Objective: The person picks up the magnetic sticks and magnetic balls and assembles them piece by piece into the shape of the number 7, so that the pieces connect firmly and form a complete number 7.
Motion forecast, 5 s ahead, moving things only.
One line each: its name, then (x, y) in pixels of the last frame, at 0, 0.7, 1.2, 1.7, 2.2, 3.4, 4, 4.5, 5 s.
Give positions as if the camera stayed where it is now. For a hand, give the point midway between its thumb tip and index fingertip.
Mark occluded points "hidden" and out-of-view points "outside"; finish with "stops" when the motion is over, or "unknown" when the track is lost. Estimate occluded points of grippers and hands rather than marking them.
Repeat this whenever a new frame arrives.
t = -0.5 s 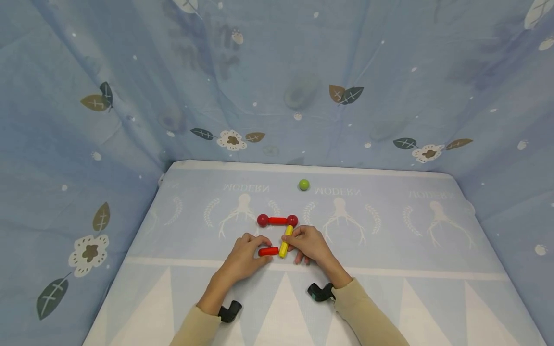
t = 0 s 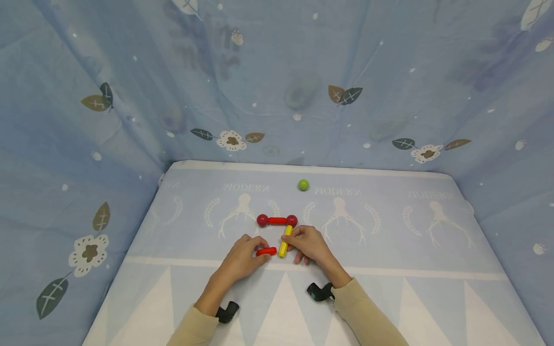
red magnetic stick: (267, 252) (272, 260) (276, 263) stops
left hand: (266, 255) (269, 264) (273, 270) (276, 269) (276, 269) (279, 197) (295, 182) (300, 183) (301, 185)

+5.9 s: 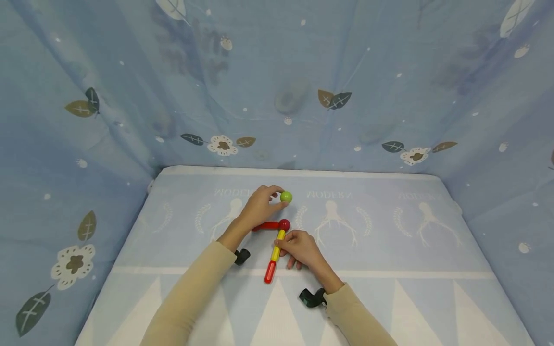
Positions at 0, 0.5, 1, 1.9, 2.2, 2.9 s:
green magnetic ball: (286, 197) (272, 227) (260, 256) (258, 289) stops
left hand: (283, 199) (270, 229) (258, 258) (256, 293) stops

